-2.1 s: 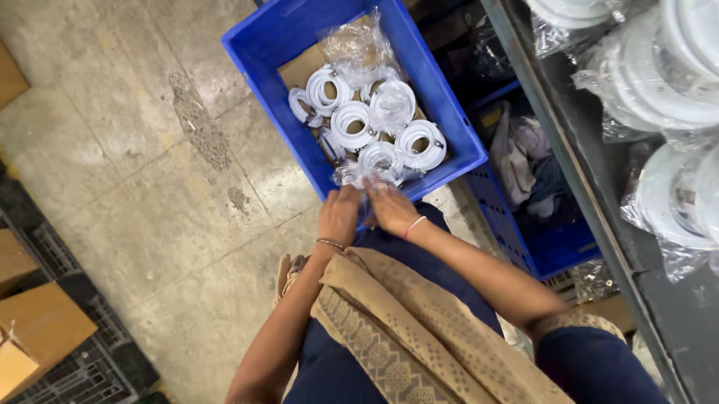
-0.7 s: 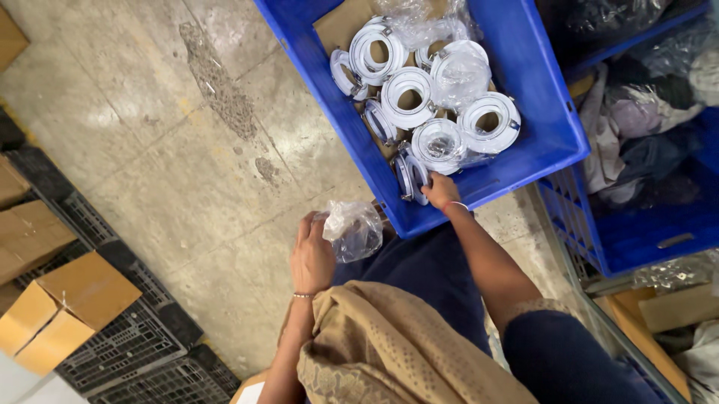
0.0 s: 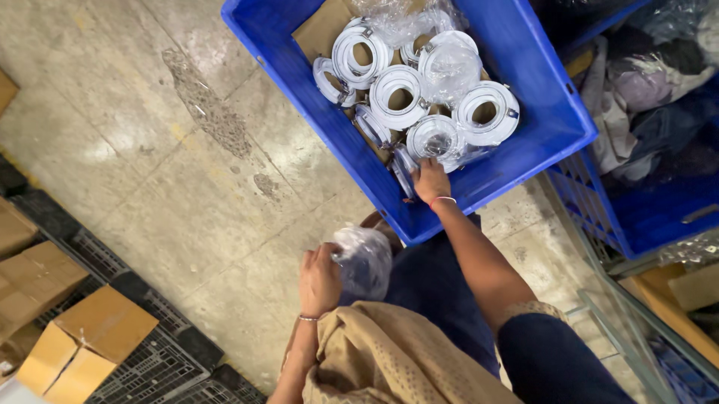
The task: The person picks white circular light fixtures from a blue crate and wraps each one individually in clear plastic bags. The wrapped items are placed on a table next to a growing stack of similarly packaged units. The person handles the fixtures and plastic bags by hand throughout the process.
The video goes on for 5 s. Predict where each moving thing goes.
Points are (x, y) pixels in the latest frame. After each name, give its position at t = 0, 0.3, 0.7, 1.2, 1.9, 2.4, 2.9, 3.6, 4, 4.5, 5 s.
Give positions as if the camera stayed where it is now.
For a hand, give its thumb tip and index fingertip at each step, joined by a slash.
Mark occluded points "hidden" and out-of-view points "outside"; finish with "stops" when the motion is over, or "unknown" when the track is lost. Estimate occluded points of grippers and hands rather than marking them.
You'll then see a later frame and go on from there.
clear plastic bag: (362, 260) (394, 263) (434, 241) (433, 218) (437, 212) (434, 211) (429, 221) (414, 243) (410, 258) (387, 271) (530, 338)
clear plastic bag: (438, 143) (439, 145) (506, 92) (487, 93) (487, 93) (487, 93) (487, 93) (487, 93) (487, 93) hidden hidden
small stack of white ring fixtures: (403, 172) (405, 172) (405, 171) (409, 172) (410, 174) (408, 174) (406, 178) (419, 185) (420, 190) (410, 199) (454, 206)
large stack of white ring fixtures: (435, 141) (435, 141) (435, 141) (437, 147) (438, 148) (438, 149) (445, 157) (471, 157) (472, 171) (465, 191) (623, 348)
left hand: (331, 264)/(338, 249) (361, 250)/(363, 237) (429, 199)/(412, 191) (445, 179)/(390, 164) (442, 179)/(399, 169) (440, 176)/(395, 171) (435, 187)/(407, 173) (424, 203)/(428, 191) (429, 217)/(422, 188) (418, 237)/(414, 208) (420, 244)/(445, 207)
right hand: (410, 166)/(417, 153) (451, 158)/(456, 124) (512, 107)/(519, 75) (433, 193)/(431, 165) (442, 192)/(438, 174) (439, 196)/(431, 176) (447, 188)/(454, 169) (475, 167)/(455, 162) (482, 195)/(459, 189) (466, 215)/(456, 209) (596, 380)/(573, 328)

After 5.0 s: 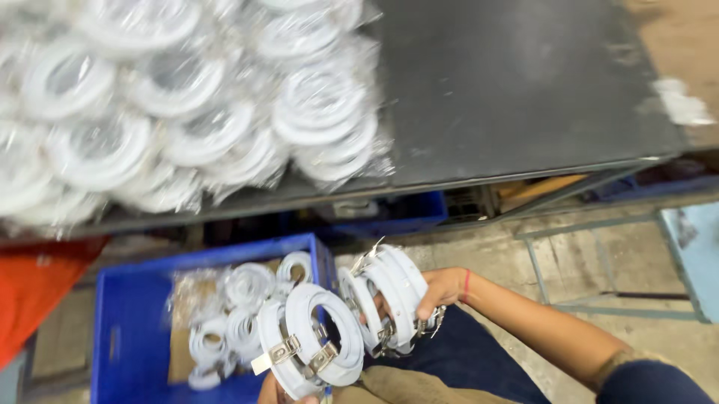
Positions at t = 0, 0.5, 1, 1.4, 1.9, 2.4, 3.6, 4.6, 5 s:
clear plastic bag: (367, 353) (421, 227) (497, 44) (511, 32) (497, 72) (497, 72) (449, 82) (444, 107) (416, 102)
small stack of white ring fixtures: (309, 340) (436, 143) outside outside (473, 31) (496, 15) (516, 1) stops
large stack of white ring fixtures: (388, 297) (547, 151) (622, 2) outside outside (583, 5) outside stops
single white ring fixture: hidden hidden hidden hidden hidden hidden (563, 48) (522, 100) (527, 95)
left hand: (314, 385)/(309, 346) (439, 186)/(433, 148) (505, 14)/(484, 12) (527, 12)/(506, 14) (489, 63)/(482, 57) (514, 45)/(513, 9) (430, 86)/(441, 37) (443, 123)/(427, 72) (402, 102)/(383, 54)
right hand: (422, 319)/(390, 313) (566, 162)/(535, 152) (611, 0)/(595, 3) outside (571, 60)/(581, 44) (563, 57)/(566, 35) (617, 68)/(596, 52) (525, 88)/(516, 80) (530, 67)/(530, 55)

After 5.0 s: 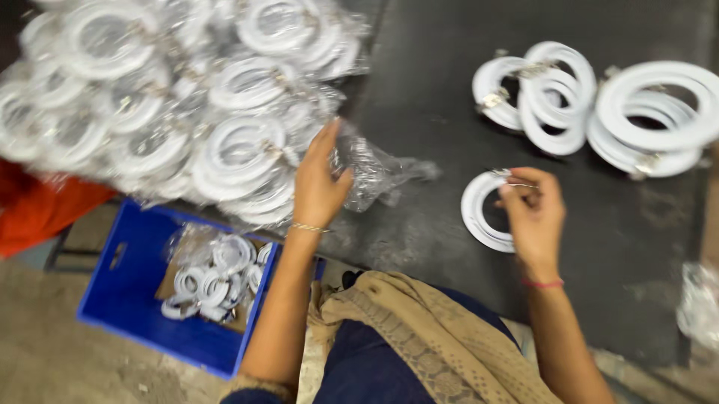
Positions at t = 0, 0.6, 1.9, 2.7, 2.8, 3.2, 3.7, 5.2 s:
clear plastic bag: (376, 171) (420, 163) (385, 194) (379, 205) (376, 199) (371, 198) (364, 193) (406, 246)
single white ring fixture: (500, 211) (510, 210) (510, 210) (510, 210) (510, 210) (510, 210) (510, 210) (470, 253)
left hand: (345, 173)/(333, 122) (458, 232)/(486, 198) (341, 165)/(360, 148) (400, 219)/(398, 187) (402, 196)/(396, 164) (408, 177)/(399, 144) (428, 249)/(426, 199) (452, 226)/(459, 218)
right hand: (505, 185)/(513, 171) (441, 182)/(443, 146) (407, 255)/(433, 187) (414, 269)/(438, 221) (414, 269)/(440, 224) (406, 265)/(434, 218) (531, 241)/(570, 228) (505, 255)/(492, 248)

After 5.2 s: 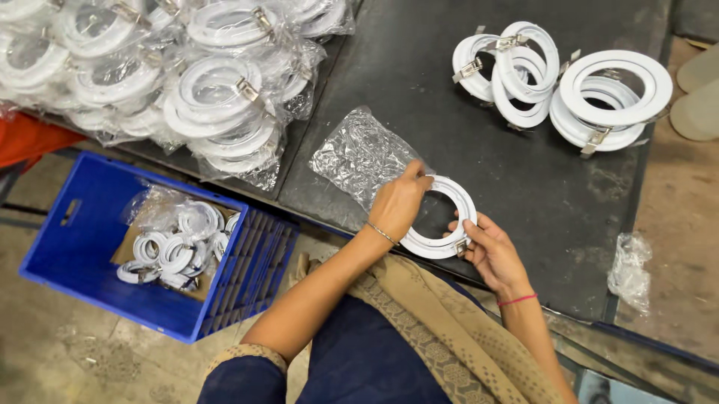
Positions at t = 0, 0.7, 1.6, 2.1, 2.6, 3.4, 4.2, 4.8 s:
clear plastic bag: (362, 157) (362, 157) (357, 125) (361, 128) (361, 143) (330, 100) (297, 181) (354, 132)
single white ring fixture: (436, 217) (422, 191) (410, 169) (408, 159) (395, 151) (403, 162) (416, 207) (403, 205)
left hand: (421, 189)/(429, 183) (434, 194)/(444, 186) (438, 203)/(452, 188) (396, 202)/(386, 201) (394, 228)/(392, 207) (394, 145)/(403, 136) (422, 185)/(423, 184) (402, 192)/(409, 167)
right hand: (468, 222)/(456, 216) (445, 217)/(439, 199) (438, 205)/(434, 187) (432, 190)/(428, 179) (424, 184)/(428, 166) (463, 188)/(475, 156) (446, 186)/(445, 178) (478, 166)/(477, 159)

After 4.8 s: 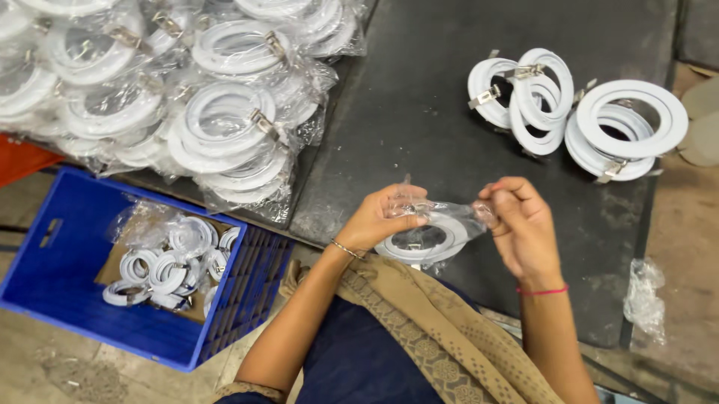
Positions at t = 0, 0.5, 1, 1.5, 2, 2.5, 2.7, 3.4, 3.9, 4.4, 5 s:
clear plastic bag: (438, 228) (435, 226) (432, 226) (436, 235) (439, 243) (448, 248) (450, 246) (446, 246) (452, 197) (443, 222) (442, 232)
single white ring fixture: (422, 237) (431, 236) (429, 237) (433, 241) (436, 248) (445, 251) (446, 250) (444, 250) (453, 199) (443, 225) (442, 235)
left hand: (419, 221)/(424, 193) (432, 210)/(434, 196) (435, 198)/(430, 188) (434, 213)/(432, 203) (431, 234)/(435, 225) (437, 246)/(442, 230) (435, 243)/(443, 228) (446, 243)/(447, 211) (424, 187)/(412, 167) (438, 222)/(441, 191) (442, 220)/(445, 198)
right hand: (498, 195)/(496, 189) (462, 232)/(467, 214) (454, 230)/(455, 221) (447, 229)/(447, 198) (449, 232)/(444, 211) (460, 235)/(445, 217) (455, 239)/(444, 218) (462, 253)/(460, 199) (473, 227)/(463, 209) (463, 217)/(468, 208) (467, 223)/(459, 199)

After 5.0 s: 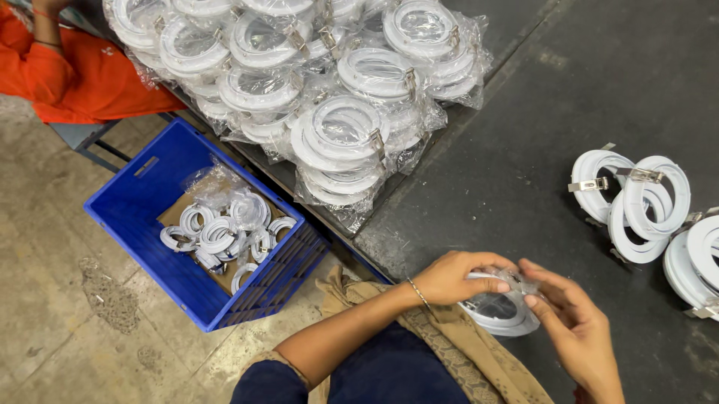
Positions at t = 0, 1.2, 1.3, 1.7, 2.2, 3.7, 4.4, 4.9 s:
clear plastic bag: (501, 300) (463, 224) (439, 219) (318, 123) (322, 106) (337, 112) (342, 121) (342, 121)
single white ring fixture: (500, 303) (460, 228) (437, 223) (315, 123) (322, 106) (337, 112) (342, 121) (342, 121)
crumpled clear plastic bag: hidden hidden hidden hidden hidden outside (600, 348) (557, 304)
left hand: (506, 289)/(514, 268) (457, 225)/(466, 198) (425, 230)/(436, 194) (342, 155)/(355, 136) (351, 166)/(356, 139) (344, 156)/(340, 143) (562, 318)/(560, 315) (530, 276)/(527, 277)
right hand: (531, 301)/(529, 274) (502, 241)/(500, 216) (489, 244)/(485, 214) (393, 129)/(368, 115) (440, 159)/(434, 140) outside (627, 400)/outside (555, 328)/(576, 296)

